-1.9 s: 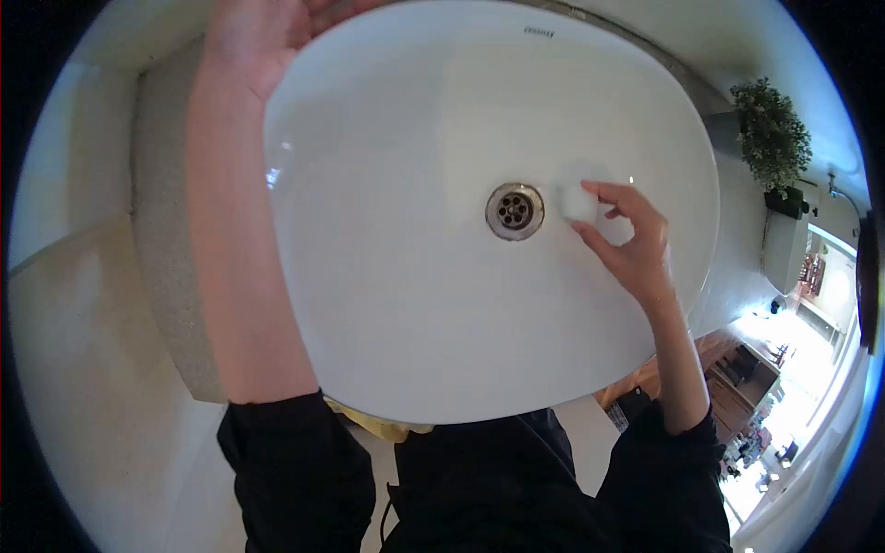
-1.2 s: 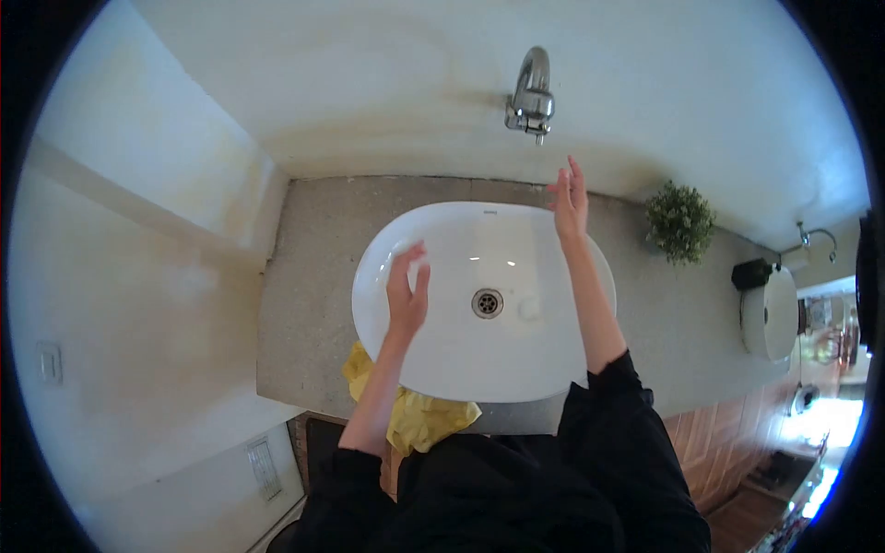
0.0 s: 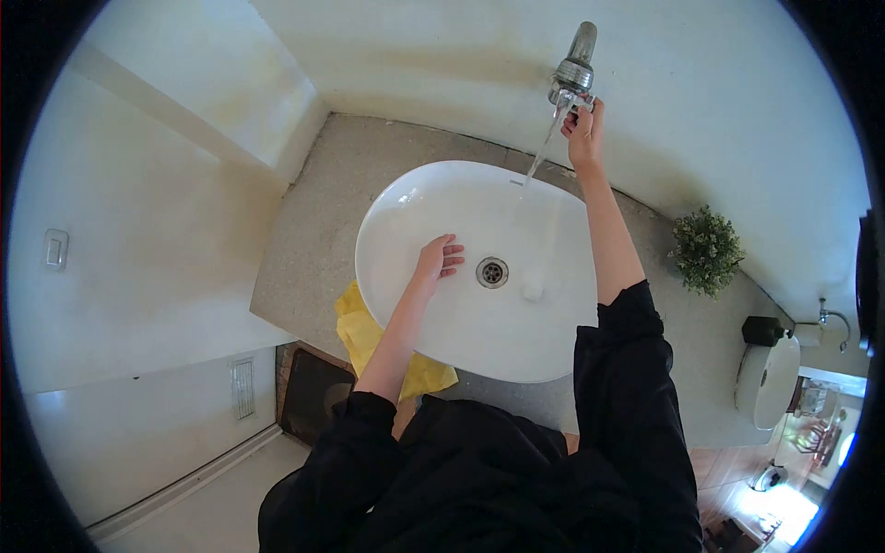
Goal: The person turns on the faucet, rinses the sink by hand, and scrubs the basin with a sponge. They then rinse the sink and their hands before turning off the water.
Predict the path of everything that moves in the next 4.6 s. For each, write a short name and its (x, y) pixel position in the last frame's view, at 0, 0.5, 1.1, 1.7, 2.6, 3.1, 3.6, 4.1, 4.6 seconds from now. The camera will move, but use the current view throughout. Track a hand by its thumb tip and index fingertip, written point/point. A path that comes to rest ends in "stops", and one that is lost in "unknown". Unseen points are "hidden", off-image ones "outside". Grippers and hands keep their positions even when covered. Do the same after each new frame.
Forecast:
left hand: (447, 235)/(454, 237) (442, 237)/(438, 225) (475, 233)/(464, 199) (488, 253)/(495, 224) (493, 343)/(475, 306) (398, 283)/(386, 250) (470, 237)/(465, 206) (451, 303)/(437, 269) (436, 271)/(433, 234)
right hand: (581, 106)/(577, 95) (581, 107)/(579, 94) (581, 106)/(579, 95) (579, 104)/(576, 97) (474, 219)/(510, 202) (411, 304)/(401, 273) (476, 255)/(484, 222) (500, 315)/(521, 281) (504, 289)/(526, 256)

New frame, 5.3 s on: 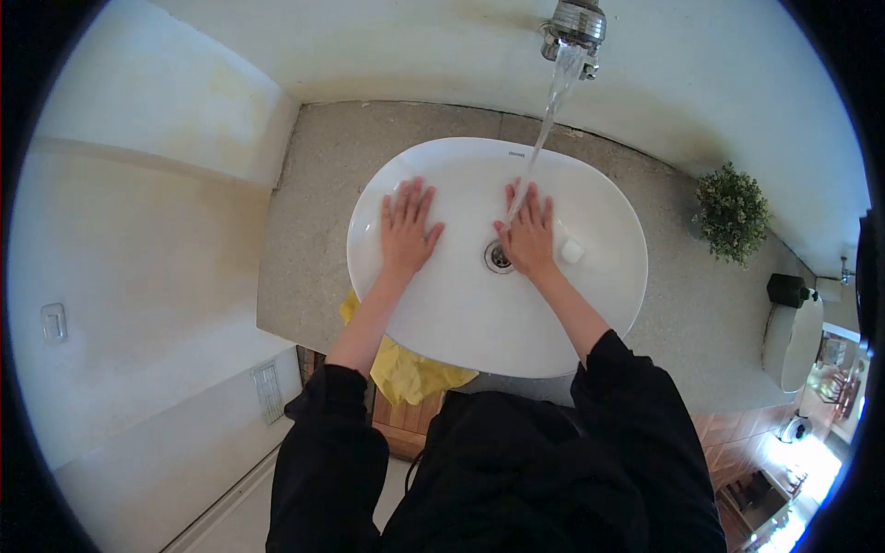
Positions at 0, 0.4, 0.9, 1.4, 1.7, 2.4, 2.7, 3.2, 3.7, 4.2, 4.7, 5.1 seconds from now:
left hand: (439, 225)/(429, 188) (472, 320)/(452, 282) (429, 290)/(429, 252) (410, 240)/(398, 205) (472, 246)/(466, 210) (448, 265)/(450, 226) (465, 216)/(446, 180) (533, 302)/(550, 272) (451, 247)/(450, 210) (532, 291)/(546, 263) (477, 231)/(471, 191) (490, 247)/(494, 211)
right hand: (499, 225)/(512, 189) (506, 308)/(516, 268) (504, 354)/(502, 316) (420, 244)/(410, 208) (487, 222)/(476, 190) (527, 284)/(527, 260) (582, 153)/(591, 136) (584, 76)/(597, 57) (583, 80)/(596, 72) (577, 254)/(581, 241) (560, 263)/(574, 242) (567, 270)/(572, 245)

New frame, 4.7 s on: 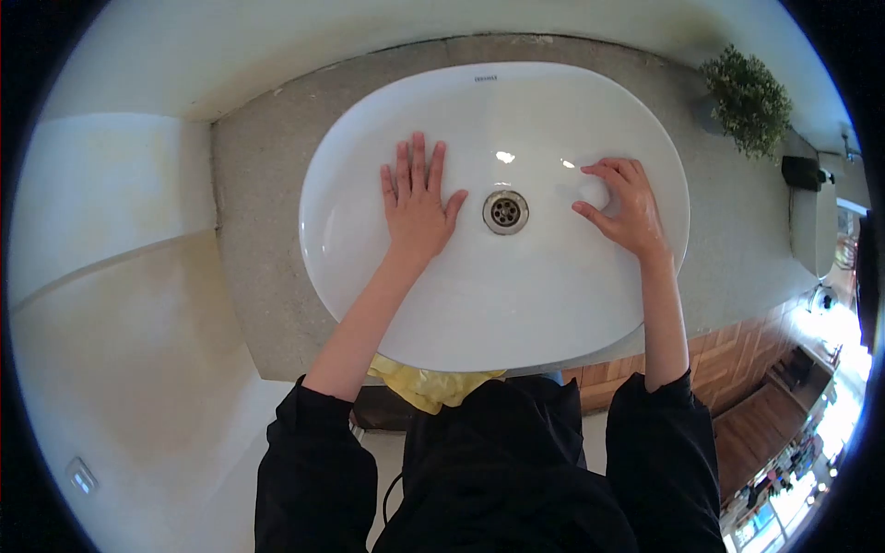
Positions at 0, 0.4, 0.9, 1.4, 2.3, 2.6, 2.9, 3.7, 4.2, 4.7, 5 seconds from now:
small white sponge: (595, 192) (593, 196) (638, 165) (649, 162) (647, 162) (644, 162) (625, 191) (543, 186) (618, 199) (621, 246) (626, 218)
left hand: (462, 193)/(438, 144) (485, 206)/(475, 160) (536, 314)/(561, 270) (516, 233)/(522, 186) (546, 275)/(572, 247) (556, 322)/(580, 295) (570, 243)/(577, 217) (550, 192)/(541, 170) (613, 211)/(620, 190) (609, 257)/(623, 238) (614, 229)/(622, 208)
right hand: (583, 204)/(593, 173) (592, 209)/(590, 177) (626, 170)/(644, 143) (643, 165)/(656, 143) (642, 165)/(654, 143) (639, 164)/(652, 142) (614, 202)/(640, 163) (696, 253)/(715, 246) (691, 247)/(695, 236) (687, 246)/(696, 233) (685, 243)/(695, 230)

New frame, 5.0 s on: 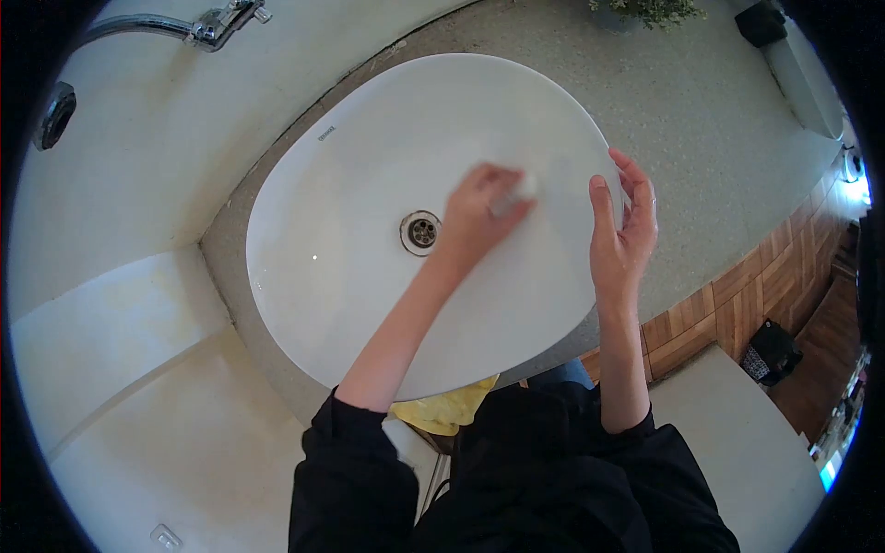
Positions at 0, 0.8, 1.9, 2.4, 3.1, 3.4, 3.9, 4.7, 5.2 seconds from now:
small white sponge: (521, 187) (503, 165) (487, 169) (477, 158) (510, 208) (527, 216) (485, 150) (481, 142) (503, 176)
left hand: (523, 203)/(517, 176) (513, 182)/(501, 155) (498, 186)/(486, 160) (491, 171)/(474, 147) (514, 216)/(507, 186) (531, 232)/(527, 202) (497, 175)/(489, 148) (497, 164)/(485, 136) (509, 191)/(501, 163)
right hand: (598, 182)/(612, 157) (600, 139)/(598, 130) (603, 145)/(607, 150) (600, 143)/(605, 149) (600, 144)/(605, 148) (599, 142)/(604, 144) (601, 142)/(603, 145) (600, 143)/(605, 145) (636, 142)/(621, 125)

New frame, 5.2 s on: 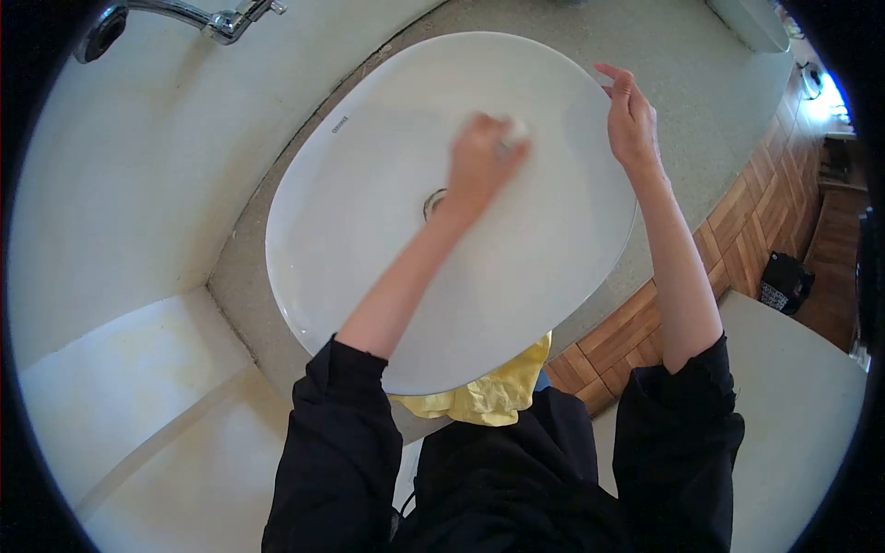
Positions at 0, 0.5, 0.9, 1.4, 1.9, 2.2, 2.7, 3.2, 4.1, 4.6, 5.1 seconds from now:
small white sponge: (514, 133) (583, 121) (593, 131) (558, 75) (500, 20) (518, 31) (529, 39) (515, 36) (526, 37) (542, 42) (508, 37)
left hand: (523, 145)/(510, 122) (594, 135)/(576, 110) (606, 145)/(590, 120) (581, 96)/(562, 74) (527, 29)/(499, 13) (535, 40)/(512, 22) (549, 48)/(526, 32) (542, 44)/(521, 26) (532, 44)/(513, 27) (556, 54)/(538, 35) (533, 49)/(516, 28)
right hand: (621, 70)/(602, 68) (671, 83)/(614, 68) (682, 87)/(616, 67) (678, 87)/(616, 69) (671, 85)/(616, 70) (665, 84)/(614, 71) (651, 76)/(616, 70) (650, 76)/(617, 70) (648, 74)/(615, 70) (640, 73)/(614, 71) (647, 76)/(616, 69)

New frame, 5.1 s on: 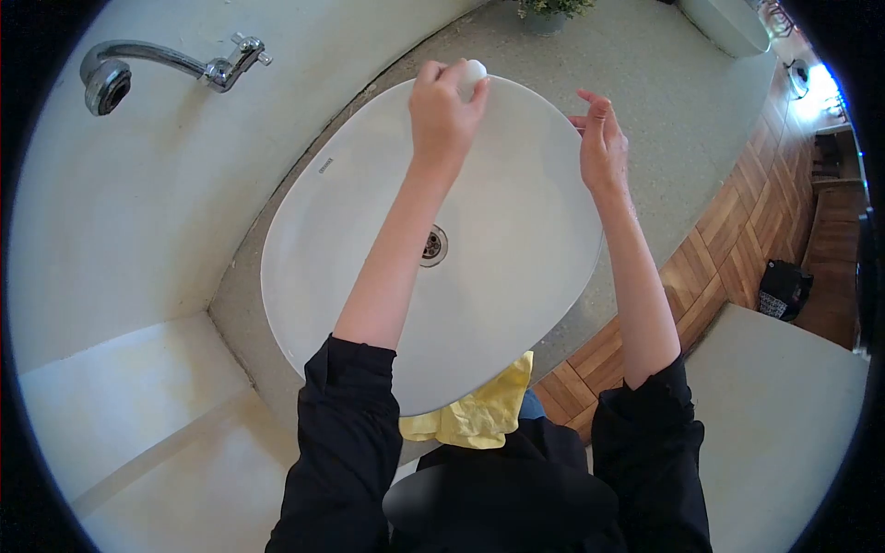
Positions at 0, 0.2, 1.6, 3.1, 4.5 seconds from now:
small white sponge: (472, 76) (496, 82) (489, 76) (489, 96) (484, 103)
left hand: (495, 85)/(479, 67) (504, 91)/(489, 70) (503, 83)/(481, 67) (504, 104)/(483, 89) (501, 108)/(478, 99)
right hand: (603, 100)/(581, 95) (604, 98)/(580, 96) (607, 99)/(584, 95) (607, 97)/(584, 98) (576, 97)/(568, 114)

